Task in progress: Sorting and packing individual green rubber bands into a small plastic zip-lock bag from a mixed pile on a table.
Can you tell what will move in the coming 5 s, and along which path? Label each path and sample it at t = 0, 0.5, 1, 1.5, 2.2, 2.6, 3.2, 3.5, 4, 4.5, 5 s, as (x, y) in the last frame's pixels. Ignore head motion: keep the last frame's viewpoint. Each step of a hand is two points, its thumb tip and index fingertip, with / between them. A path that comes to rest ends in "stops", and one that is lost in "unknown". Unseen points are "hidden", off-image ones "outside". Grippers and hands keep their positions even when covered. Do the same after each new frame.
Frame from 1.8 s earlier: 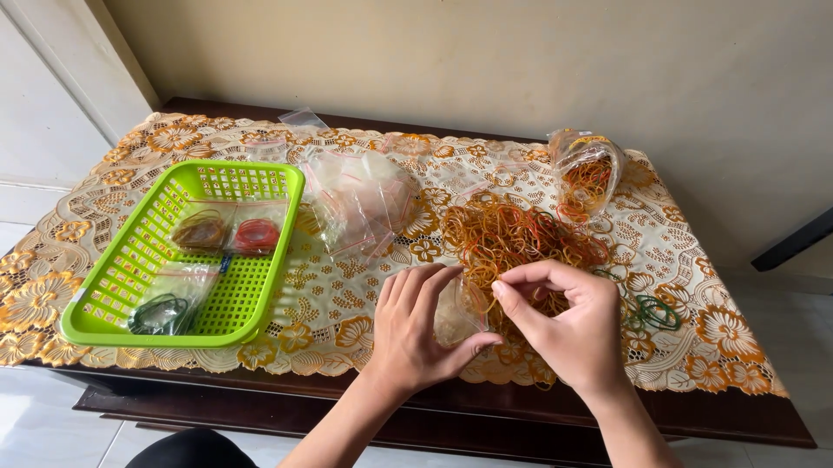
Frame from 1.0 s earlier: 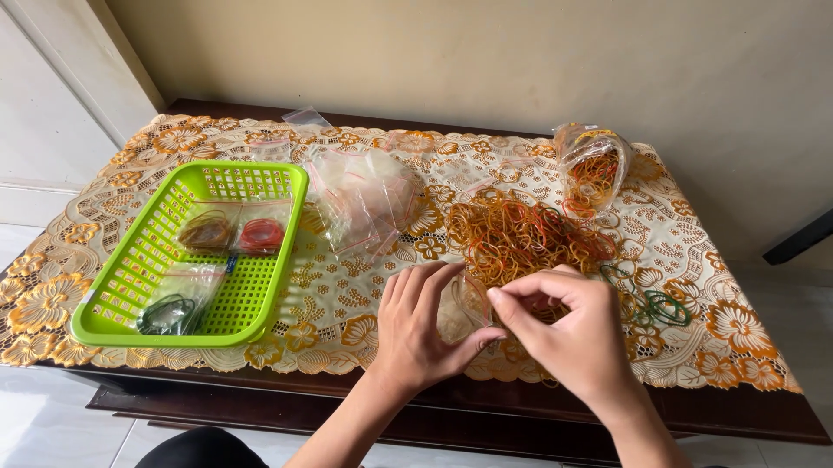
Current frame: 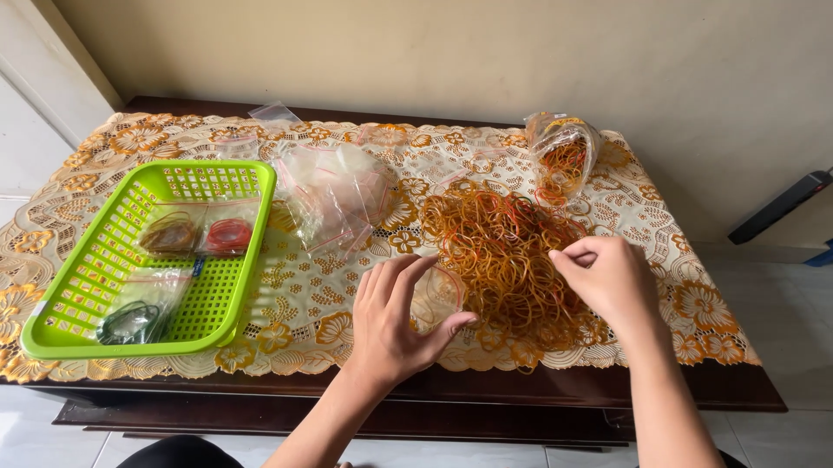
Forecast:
yellow rubber band: hidden hidden (542, 240) (502, 279) (469, 297) (463, 300) (454, 303) hidden hidden hidden hidden
left hand: (476, 317)/(436, 259) (476, 317)/(433, 258) (476, 318)/(437, 268) (480, 325)/(435, 260) (483, 334)/(442, 262) (484, 335)/(442, 262) (483, 335)/(441, 262) (485, 334)/(442, 262) (485, 333)/(442, 262) (484, 325)/(444, 258) (483, 325)/(445, 259)
right hand: (553, 255)/(557, 266) (562, 248)/(560, 245) (561, 240)/(561, 230) (521, 272)/(523, 262) (488, 293)/(487, 285) (485, 292)/(484, 289) (478, 302)/(476, 306) (489, 297)/(484, 298) (584, 253)/(585, 248) (558, 295)/(552, 289) (528, 265)/(531, 259)

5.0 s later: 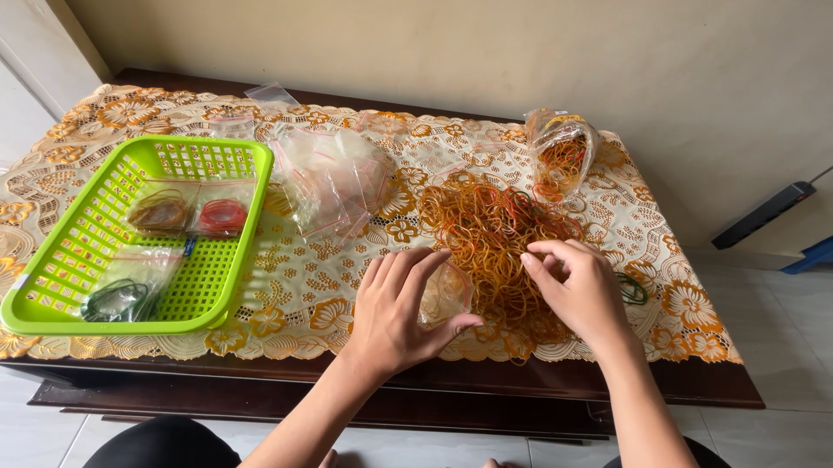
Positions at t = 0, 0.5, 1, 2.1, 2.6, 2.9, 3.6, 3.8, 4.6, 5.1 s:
small clear zip-lock bag: (445, 294) (443, 293) (444, 292) (445, 299) (445, 306) (447, 306) (439, 288) (427, 277) (439, 285) (451, 298)
yellow rubber band: hidden (524, 253) (525, 273) (477, 297) (464, 302) hidden hidden hidden hidden hidden
left hand: (483, 316)/(448, 248) (480, 314)/(446, 248) (479, 314)/(446, 245) (483, 330)/(451, 252) (486, 343)/(457, 259) (486, 344)/(457, 259) (475, 315)/(439, 254) (462, 299)/(424, 239) (473, 309)/(437, 245) (482, 322)/(451, 260)
right hand: (526, 259)/(529, 254) (537, 253)/(537, 243) (535, 255)/(538, 251) (491, 285)/(492, 277) (478, 283)/(471, 287) (484, 276)/(475, 283) (561, 248)/(556, 240) (549, 264)/(544, 256) (531, 263)/(531, 253) (534, 257)/(535, 253)

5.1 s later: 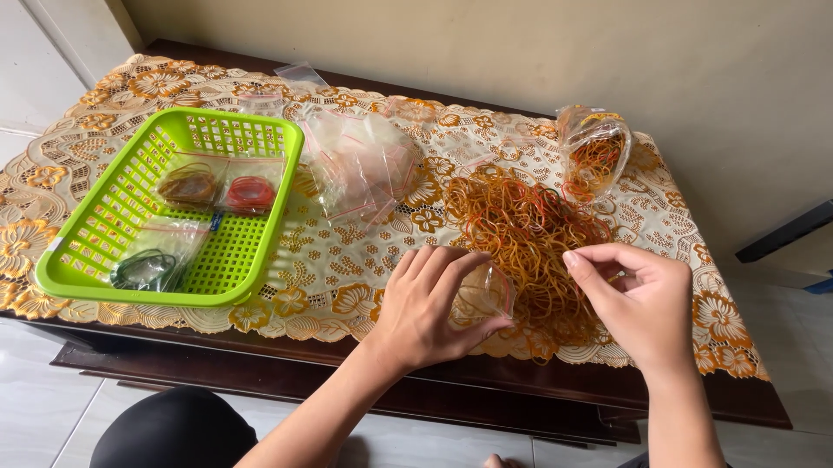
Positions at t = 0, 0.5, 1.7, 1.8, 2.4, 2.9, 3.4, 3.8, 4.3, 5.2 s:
small clear zip-lock bag: (483, 294) (484, 294) (483, 297) (483, 297) (485, 298) (485, 297) (457, 269) (455, 265) (461, 265) (463, 273)
yellow rubber band: (554, 264) (537, 291) (528, 293) (527, 293) (515, 294) (504, 290) hidden hidden hidden hidden
left hand: (514, 321)/(486, 256) (515, 318)/(489, 256) (515, 321)/(487, 260) (516, 321)/(487, 258) (516, 322)/(489, 258) (517, 320)/(489, 259) (482, 285)/(458, 241) (487, 284)/(455, 230) (489, 288)/(457, 232) (492, 293)/(462, 235)
right hand: (569, 258)/(570, 255) (554, 283)/(554, 287) (544, 281)/(552, 298) (544, 282)/(552, 298) (533, 286)/(539, 291) (529, 282)/(531, 260) (572, 264)/(574, 251) (588, 260)/(590, 251) (558, 297)/(556, 292) (545, 279)/(537, 270)

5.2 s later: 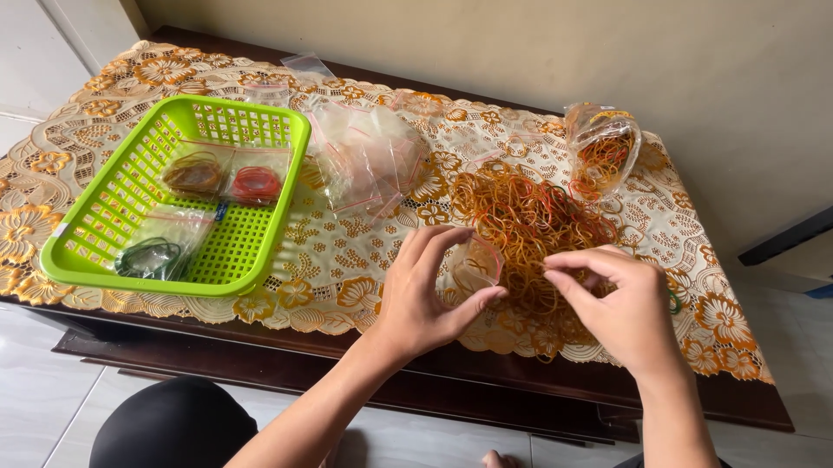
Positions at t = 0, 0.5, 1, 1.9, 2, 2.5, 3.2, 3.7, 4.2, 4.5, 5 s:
small clear zip-lock bag: (471, 269) (484, 282) (487, 288) (500, 306) (502, 308) (496, 313) (497, 313) (500, 309) (485, 303) (481, 299) (497, 274)
yellow rubber band: hidden (577, 258) (579, 282) (582, 291) (571, 295) (528, 318) (520, 313) hidden hidden hidden hidden
left hand: (500, 290)/(471, 231) (516, 309)/(486, 244) (518, 315)/(493, 247) (520, 342)/(505, 269) (523, 350)/(508, 269) (527, 351)/(510, 273) (526, 343)/(510, 273) (526, 339)/(509, 270) (524, 320)/(500, 257) (480, 268)/(483, 272) (504, 312)/(493, 229)
right hand: (552, 277)/(544, 268) (586, 261)/(591, 255) (580, 267)/(583, 257) (589, 285)/(599, 279) (582, 294)/(589, 286) (526, 311)/(532, 307) (518, 298)/(520, 289) (536, 295)/(527, 290) (513, 326)/(506, 320) (505, 310)/(508, 301) (530, 281)/(531, 282)

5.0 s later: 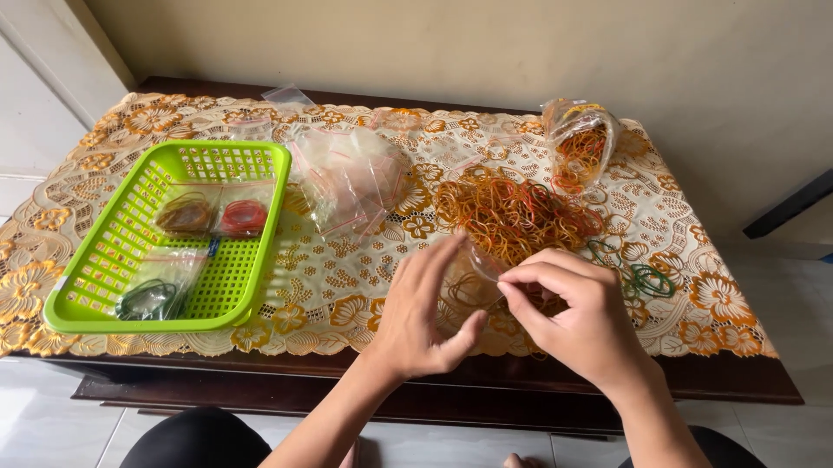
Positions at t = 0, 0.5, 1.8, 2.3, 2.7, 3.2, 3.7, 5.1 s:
small clear zip-lock bag: (471, 279) (457, 285) (455, 286) (461, 289) (463, 298) (466, 302) (467, 300) (407, 271)
yellow rubber band: hidden hidden hidden (550, 265) (516, 282) (484, 296) hidden hidden
left hand: (482, 316)/(463, 236) (478, 295)/(459, 251) (481, 302)/(456, 246) (490, 313)/(464, 252) (492, 315)/(473, 263) (499, 328)/(472, 260) (498, 328)/(471, 260) (424, 276)/(380, 213)
right hand: (504, 283)/(504, 284) (481, 302)/(478, 281) (573, 257)/(569, 252) (570, 259)/(570, 253) (538, 278)/(537, 274) (504, 288)/(509, 290) (511, 283)/(500, 271) (518, 300)/(504, 292)

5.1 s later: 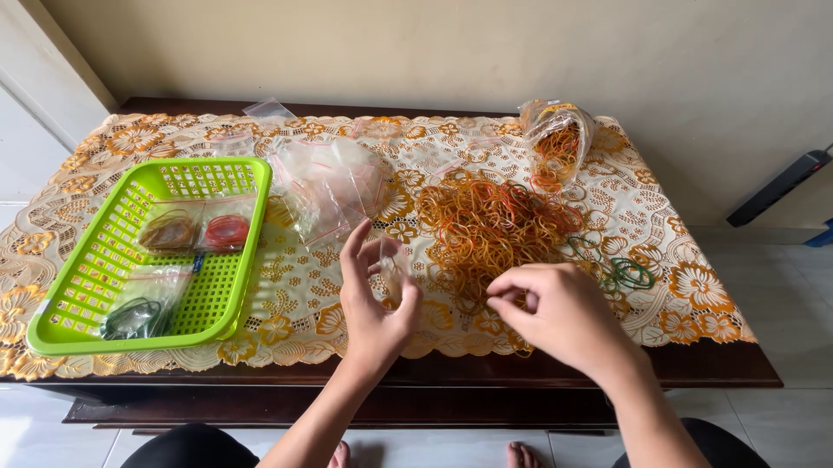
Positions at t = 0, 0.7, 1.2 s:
left hand: (409, 280)/(362, 220) (407, 282)/(381, 229) (418, 270)/(387, 230)
right hand: (501, 299)/(487, 291) (474, 307)/(469, 303) (496, 289)/(498, 295)

